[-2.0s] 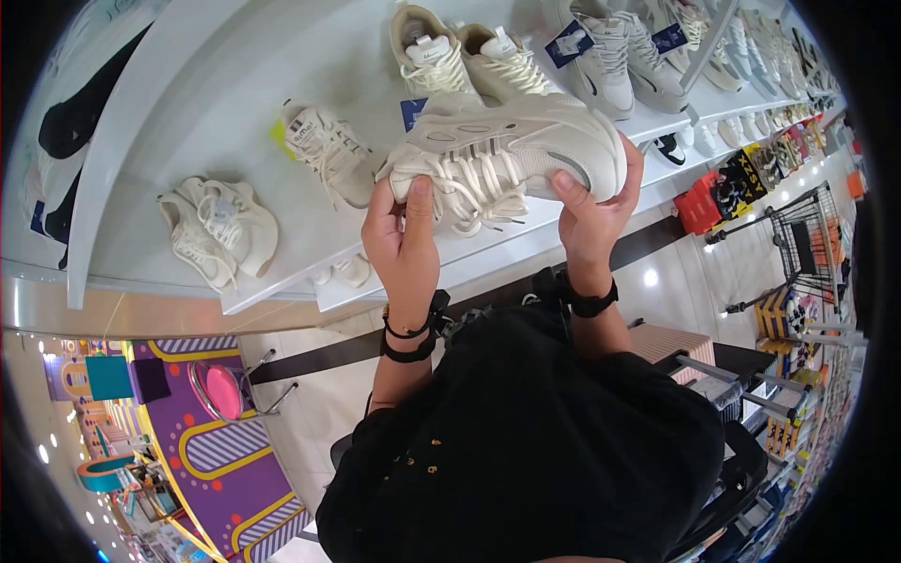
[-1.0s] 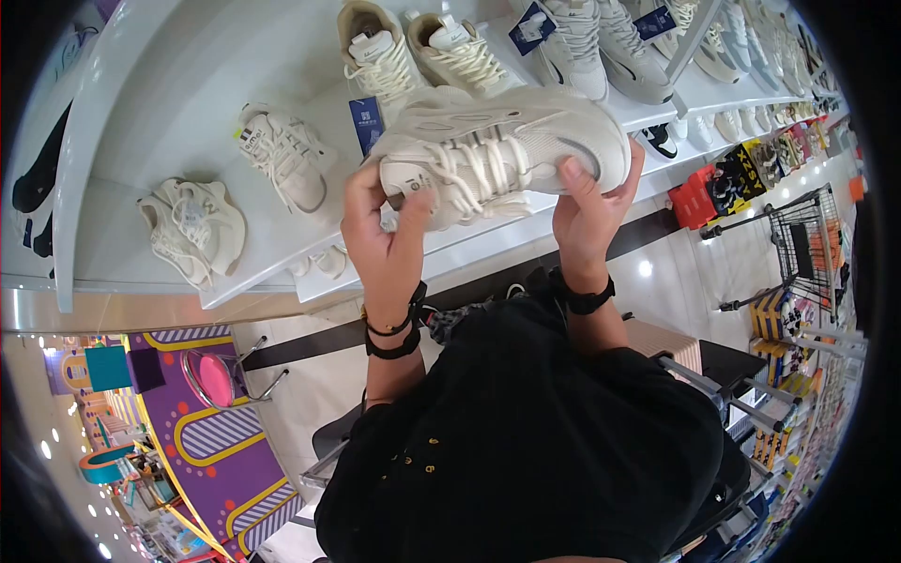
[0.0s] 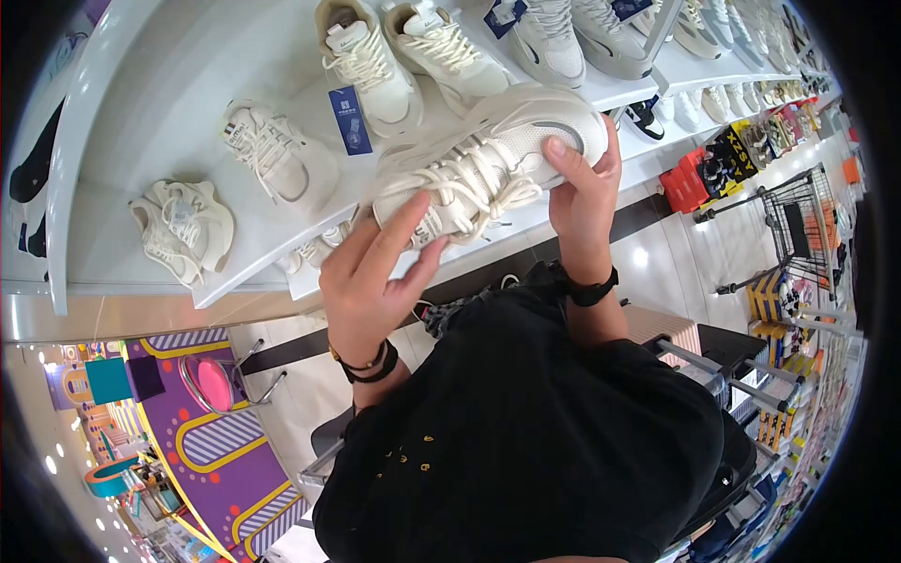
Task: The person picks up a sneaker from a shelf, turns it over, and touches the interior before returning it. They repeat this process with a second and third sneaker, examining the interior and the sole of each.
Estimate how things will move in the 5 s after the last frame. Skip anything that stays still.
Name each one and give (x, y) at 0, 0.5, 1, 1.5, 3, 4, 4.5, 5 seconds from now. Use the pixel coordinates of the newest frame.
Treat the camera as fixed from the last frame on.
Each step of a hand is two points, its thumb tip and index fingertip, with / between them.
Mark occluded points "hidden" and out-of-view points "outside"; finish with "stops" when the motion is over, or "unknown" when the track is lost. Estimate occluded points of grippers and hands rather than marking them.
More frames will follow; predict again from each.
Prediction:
cream sneaker with brown heel patch: (489, 163) (484, 163) (461, 200) (470, 226) (508, 238) (519, 237) (496, 229) hidden
left hand: (429, 238)/(422, 197) (426, 243)/(383, 195) (442, 280)/(336, 196) (464, 295)/(384, 241) (521, 311)/(426, 263) (466, 289)/(430, 245) (468, 270)/(425, 224) unknown
right hand: (548, 143)/(572, 108) (557, 140)/(573, 111) (573, 118)/(536, 109) (539, 131)/(495, 120) (570, 134)/(531, 121) (585, 118)/(554, 123) (574, 110)/(531, 111) (500, 278)/(498, 277)

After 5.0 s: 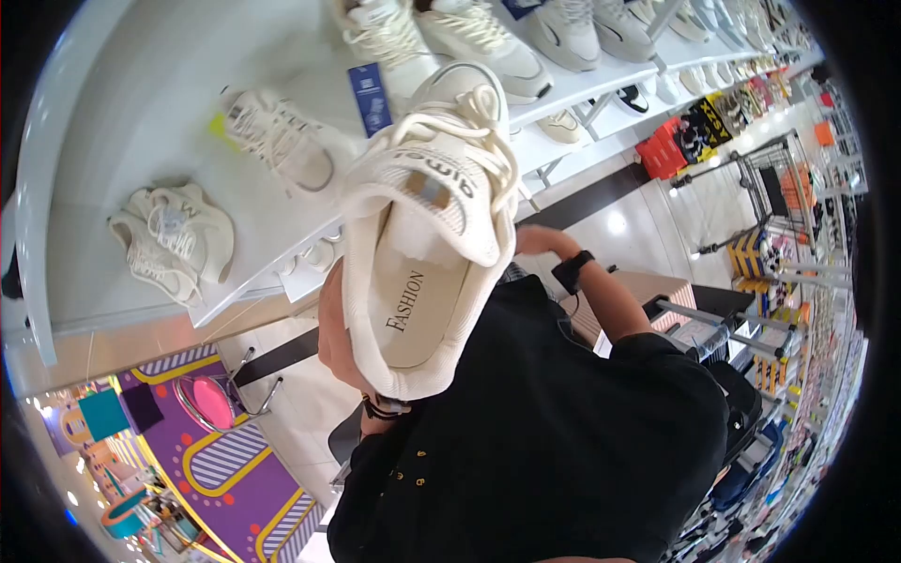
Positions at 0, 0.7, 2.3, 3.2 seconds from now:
cream sneaker with brown heel patch: hidden hidden (336, 324) (294, 345)
right hand: (509, 254)/(506, 254) (456, 308)/(452, 310) (315, 211)/(300, 209) (280, 247)/(278, 232)

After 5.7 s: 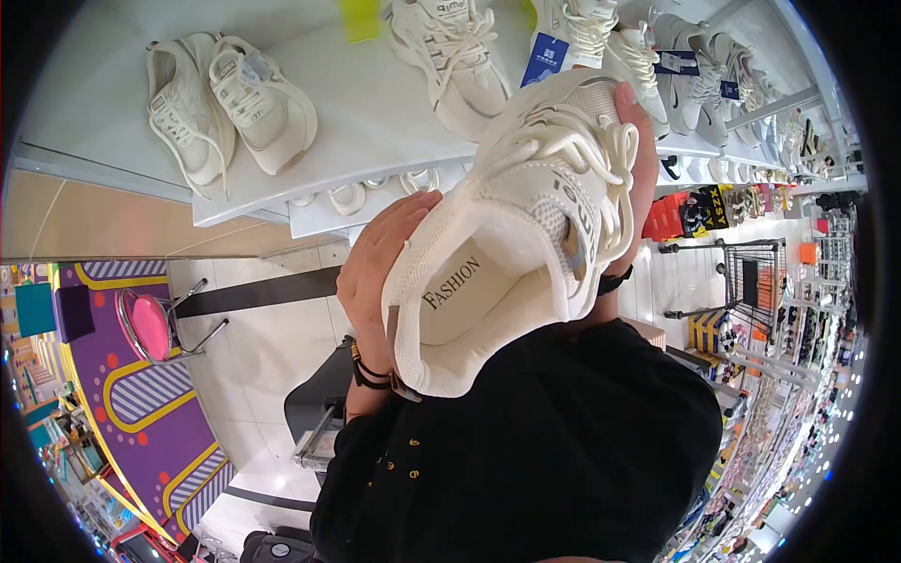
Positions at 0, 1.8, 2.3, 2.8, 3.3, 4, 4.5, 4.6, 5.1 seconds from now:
cream sneaker with brown heel patch: (510, 232) (619, 186) (693, 191) (671, 198) (680, 195) (576, 177) (601, 225) (618, 244) (428, 137)
right hand: (624, 95)/(590, 84) (642, 107)/(612, 95) (590, 90)/(566, 99) (626, 134)/(581, 85) (644, 133)/(609, 93) (608, 121)/(599, 121) (595, 165)/(586, 143) (591, 200)/(569, 152) (447, 280)/(438, 165)

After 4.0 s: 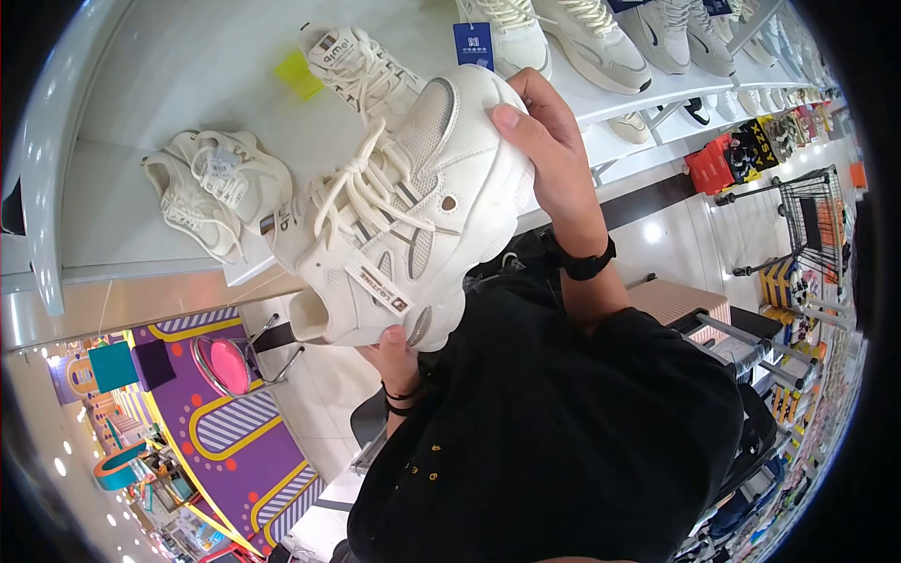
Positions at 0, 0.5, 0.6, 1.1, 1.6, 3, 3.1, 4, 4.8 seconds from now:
cream sneaker with brown heel patch: (401, 225) (430, 275) (428, 295) (314, 216) (268, 131) (277, 103) (277, 101) (299, 142) (299, 142)
cream sneaker with metallic heel: (239, 177) (239, 177) (239, 177) (239, 177) (239, 177) (239, 177) (239, 177) (242, 183) (288, 319)
left hand: (387, 327)/(340, 284) (356, 325)/(345, 283) (373, 333)/(349, 292) (254, 252)/(223, 221) (322, 248)/(271, 210) (320, 201)/(287, 165) (320, 202)/(289, 167) (278, 296)/(282, 284) (245, 387)/(242, 316)
right hand: (493, 114)/(499, 112) (512, 165)/(509, 138) (516, 209)/(490, 156) (388, 319)/(365, 212) (289, 212)/(320, 152) (291, 152)/(330, 115) (291, 151)/(331, 115) (246, 208)/(266, 201) (359, 236)/(353, 254)

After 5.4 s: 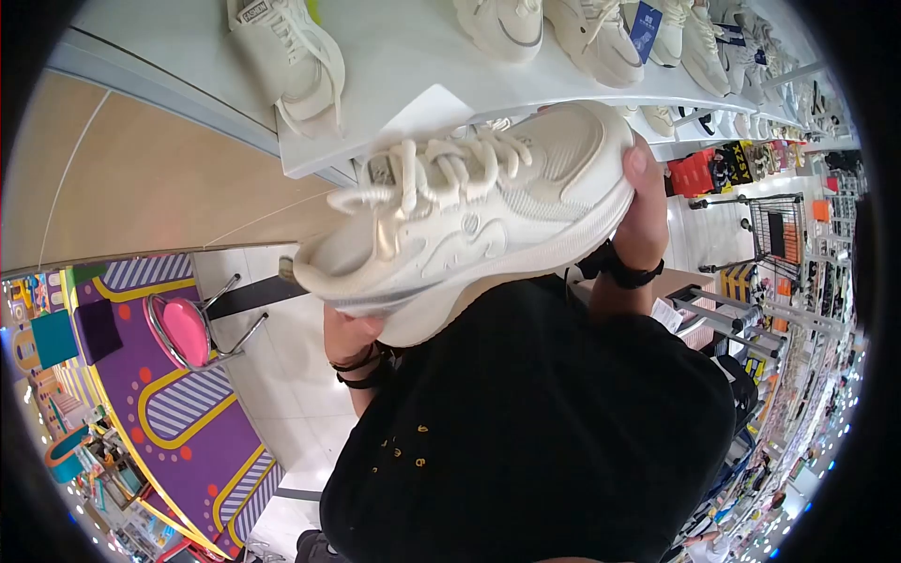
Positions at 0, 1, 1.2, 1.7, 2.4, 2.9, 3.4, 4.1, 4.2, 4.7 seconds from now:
cream sneaker with metallic heel: (465, 218) (503, 205) (515, 207) (520, 208) (624, 174) (678, 181) (695, 177) (703, 180) (700, 181) (675, 168)
left hand: (374, 321)/(362, 247) (438, 258)/(433, 242) (448, 263)/(443, 246) (453, 263)/(448, 246) (572, 227)/(582, 208) (633, 224)/(648, 215) (661, 214)/(679, 205) (671, 230)/(710, 205) (666, 236)/(705, 206) (638, 244)/(605, 168)
right hand: (632, 138)/(567, 108) (604, 158)/(585, 101) (607, 167)/(590, 109) (604, 157)/(579, 99) (698, 144)/(669, 94) (731, 156)/(703, 112) (745, 155)/(711, 111) (747, 158)/(718, 120) (748, 158)/(719, 118) (764, 172)/(730, 105)

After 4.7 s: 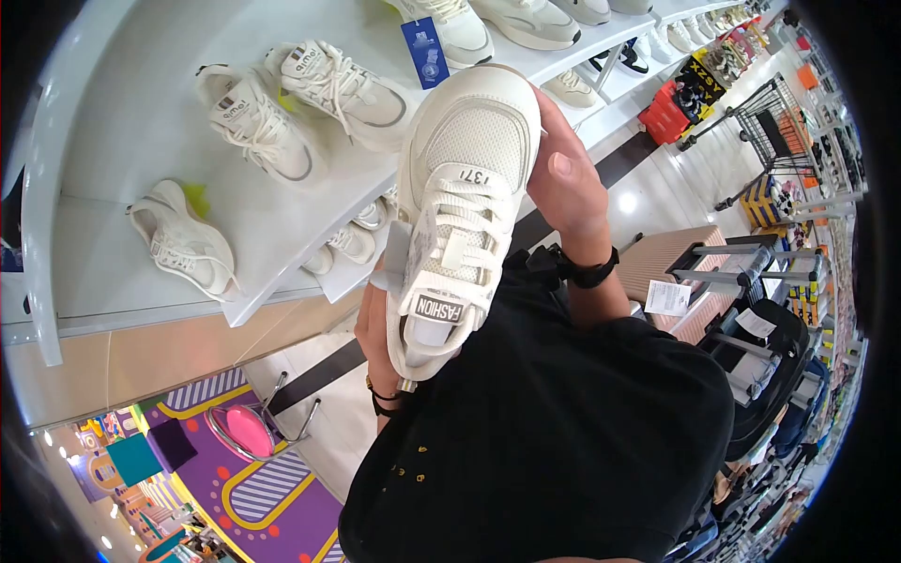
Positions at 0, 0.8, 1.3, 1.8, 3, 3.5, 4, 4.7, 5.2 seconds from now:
cream sneaker with metallic heel: (459, 218) (400, 236) (430, 201) (446, 203) (436, 207) (429, 232) (390, 235) (367, 251) (445, 217)
left hand: (457, 313)/(398, 254) (381, 363)/(375, 304) (400, 312)/(369, 271) (456, 340)/(411, 323) (493, 323)/(425, 235) (436, 361)/(397, 302) (351, 345)/(328, 305) (342, 318)/(312, 313) (413, 283)/(388, 258)
right hand: (558, 157)/(502, 82) (455, 174)/(435, 109) (483, 144)/(471, 95) (491, 132)/(449, 123) (481, 138)/(429, 133) (521, 137)/(457, 127) (486, 175)/(453, 126) (444, 161)/(432, 160) (428, 189)/(407, 196)

